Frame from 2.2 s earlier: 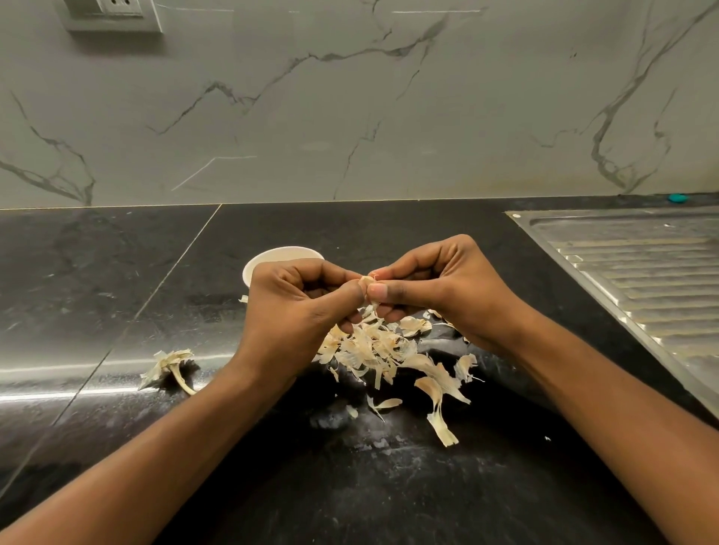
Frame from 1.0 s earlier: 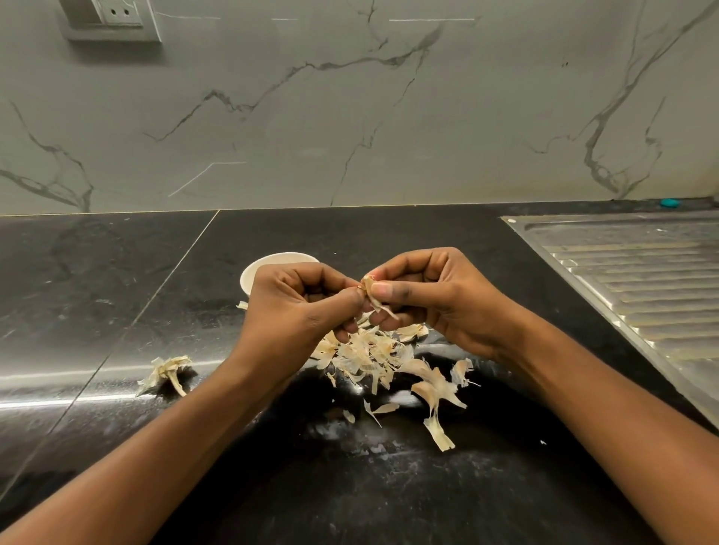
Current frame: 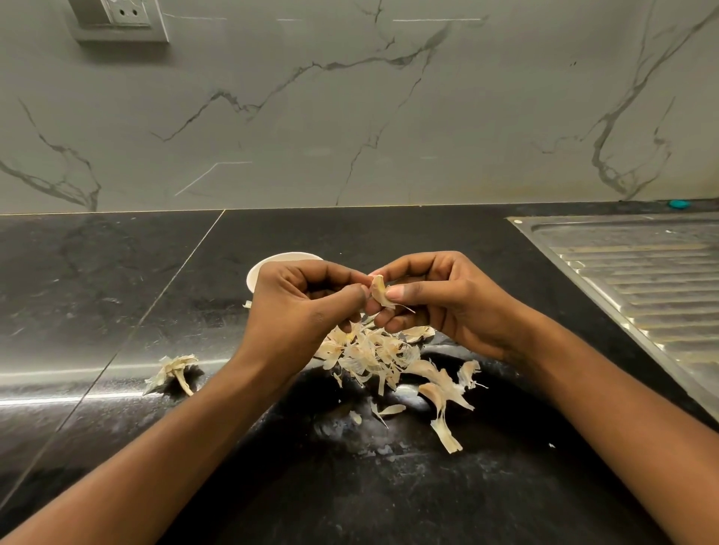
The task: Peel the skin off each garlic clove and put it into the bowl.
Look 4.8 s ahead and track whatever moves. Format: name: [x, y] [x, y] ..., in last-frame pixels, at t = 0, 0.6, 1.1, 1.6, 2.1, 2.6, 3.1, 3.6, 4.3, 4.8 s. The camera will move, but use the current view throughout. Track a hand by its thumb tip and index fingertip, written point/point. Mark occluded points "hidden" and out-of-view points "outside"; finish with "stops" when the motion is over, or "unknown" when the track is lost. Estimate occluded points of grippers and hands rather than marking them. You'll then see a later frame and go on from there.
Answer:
small garlic clove: [380, 291] [374, 292] [374, 294] [369, 293] [380, 276] [375, 281] [373, 282] [365, 295] [366, 277] [362, 285]
left hand: [359, 292]/[366, 286] [367, 290]/[367, 289] [364, 294]/[366, 292] [363, 288]/[360, 296] [360, 286]/[358, 288] [359, 281]/[361, 291] [360, 288]/[363, 284] [354, 297]/[361, 300] [352, 279]/[353, 284] [355, 285]/[356, 287]
right hand: [392, 295]/[371, 284] [388, 294]/[371, 288] [387, 297]/[370, 292] [383, 295]/[365, 291] [394, 283]/[372, 274] [391, 292]/[375, 278] [381, 301]/[367, 274] [371, 305]/[357, 277] [379, 293]/[369, 273] [371, 298]/[363, 276]

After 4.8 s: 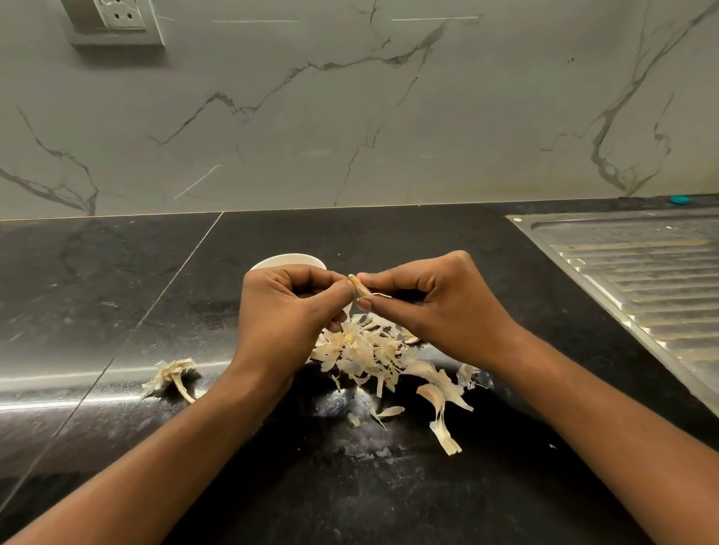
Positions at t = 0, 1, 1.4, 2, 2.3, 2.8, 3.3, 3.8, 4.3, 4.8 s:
small garlic clove: [359, 287] [373, 281] [371, 295] [375, 275] [374, 278] [380, 268] [373, 281] [381, 289] [375, 286] [374, 290]
left hand: [352, 286]/[352, 289] [359, 288]/[363, 283] [366, 295]/[363, 302] [353, 288]/[356, 297] [350, 286]/[357, 291] [357, 290]/[361, 298] [353, 288]/[358, 283] [374, 308]/[376, 304] [368, 301]/[371, 302] [363, 305]/[369, 309]
right hand: [369, 299]/[360, 277] [384, 284]/[374, 279] [380, 294]/[367, 285] [393, 279]/[380, 263] [392, 286]/[378, 267] [398, 276]/[384, 260] [393, 287]/[381, 273] [396, 286]/[384, 278] [390, 285]/[378, 270] [388, 288]/[374, 283]

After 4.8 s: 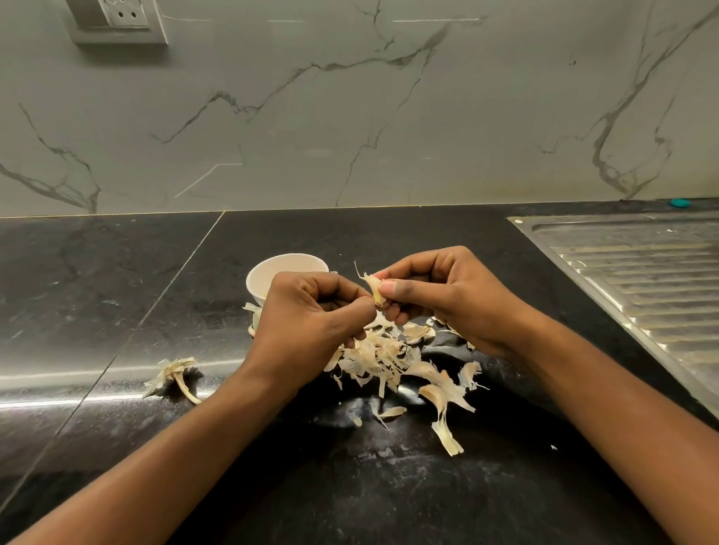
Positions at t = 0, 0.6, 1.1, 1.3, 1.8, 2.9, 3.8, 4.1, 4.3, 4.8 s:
small garlic clove: [376, 290] [387, 287] [395, 280] [393, 289] [377, 293] [382, 272] [399, 267] [404, 256] [394, 269] [388, 291]
left hand: [365, 305]/[372, 310] [346, 288]/[352, 296] [347, 276]/[358, 275] [376, 292]/[375, 283] [363, 290]/[367, 296] [355, 295]/[356, 306] [353, 295]/[357, 307] [345, 288]/[348, 309] [363, 301]/[362, 323] [385, 302]/[379, 304]
right hand: [391, 289]/[377, 283] [400, 287]/[381, 287] [408, 283]/[386, 283] [402, 287]/[384, 284] [391, 291]/[381, 295] [400, 272]/[381, 273] [404, 249]/[387, 275] [417, 245]/[390, 258] [408, 258]/[381, 267] [392, 277]/[381, 298]

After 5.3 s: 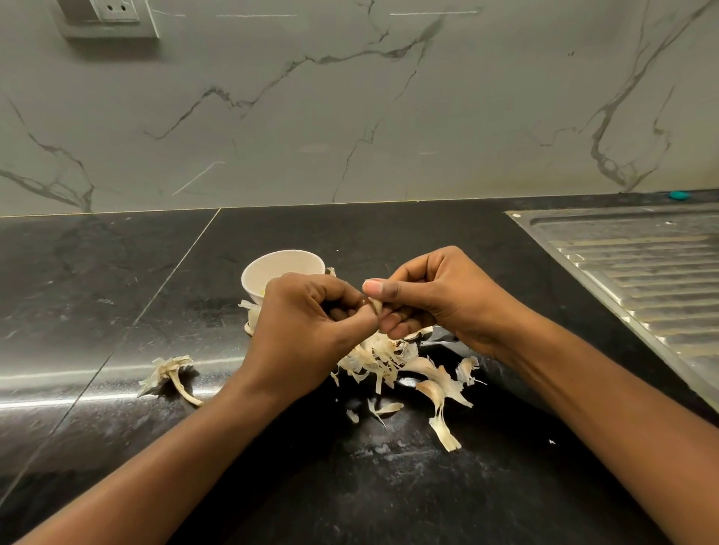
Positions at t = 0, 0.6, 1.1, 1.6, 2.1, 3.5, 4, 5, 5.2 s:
small garlic clove: [374, 302] [374, 298] [369, 292] [373, 284] [382, 277] [376, 276] [376, 279] [373, 295] [373, 294]
left hand: [373, 304]/[372, 318] [368, 299]/[373, 311] [366, 292]/[367, 305] [350, 293]/[355, 302] [358, 292]/[353, 296] [362, 286]/[361, 278] [354, 284]/[362, 282] [356, 297]/[362, 298] [353, 298]/[361, 299]
right hand: [373, 290]/[377, 305] [373, 284]/[376, 299] [374, 279]/[370, 295] [385, 282]/[368, 289] [394, 277]/[373, 273] [390, 295]/[373, 287] [383, 299]/[376, 284] stops

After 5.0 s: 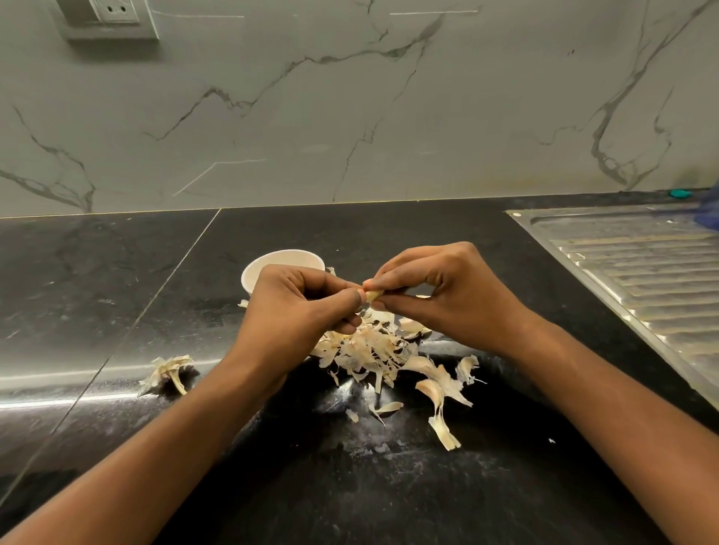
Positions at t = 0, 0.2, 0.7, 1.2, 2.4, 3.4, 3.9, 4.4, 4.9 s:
small garlic clove: [373, 294] [372, 293] [374, 276] [390, 247] [370, 293] [395, 250] [320, 246] hidden hidden
left hand: [355, 297]/[362, 297] [353, 297]/[360, 299] [347, 292]/[358, 296] [355, 298]/[362, 301] [352, 297]/[359, 305] [349, 297]/[355, 305] [366, 324]/[375, 333] [351, 307]/[344, 334] [350, 298]/[340, 327]
right hand: [378, 300]/[367, 281] [382, 298]/[372, 279] [393, 286]/[379, 267] [407, 253]/[386, 238] [379, 308]/[371, 286] [413, 249]/[396, 244] [328, 241]/[323, 236] [358, 243]/[350, 241] [411, 370]/[421, 358]

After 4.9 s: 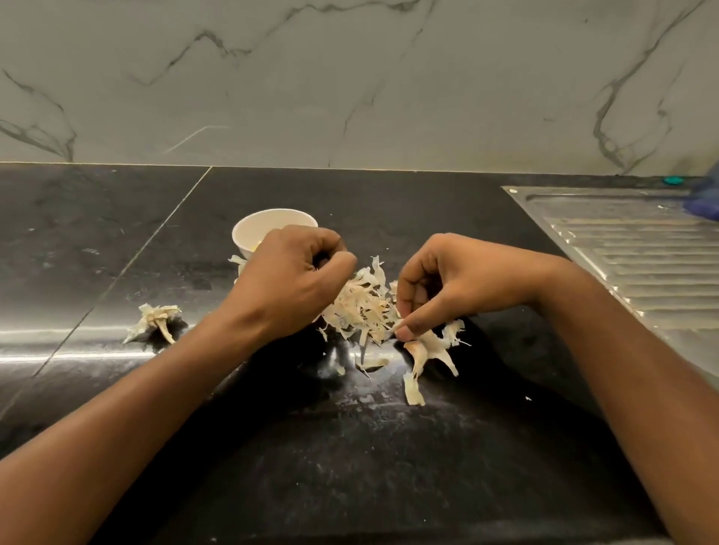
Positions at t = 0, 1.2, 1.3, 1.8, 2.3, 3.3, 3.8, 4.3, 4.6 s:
plump garlic clove: [407, 329] [389, 249] [386, 252] [378, 255] [375, 258] [386, 266] [376, 254] [367, 263] [364, 260]
left hand: [343, 255]/[331, 284] [374, 269]/[373, 263] [371, 265]/[370, 262] [362, 259]/[362, 261] [358, 267]/[362, 275] [377, 266]/[375, 270] [368, 261]/[370, 249] [360, 261]/[364, 251] [357, 258]/[364, 247]
right hand: [399, 329]/[409, 318] [401, 251]/[388, 245] [398, 257]/[387, 248] [390, 268]/[379, 247] [383, 269]/[376, 245] [397, 282]/[386, 259] [392, 255]/[382, 252] [376, 259]/[373, 266] [378, 256]/[377, 261]

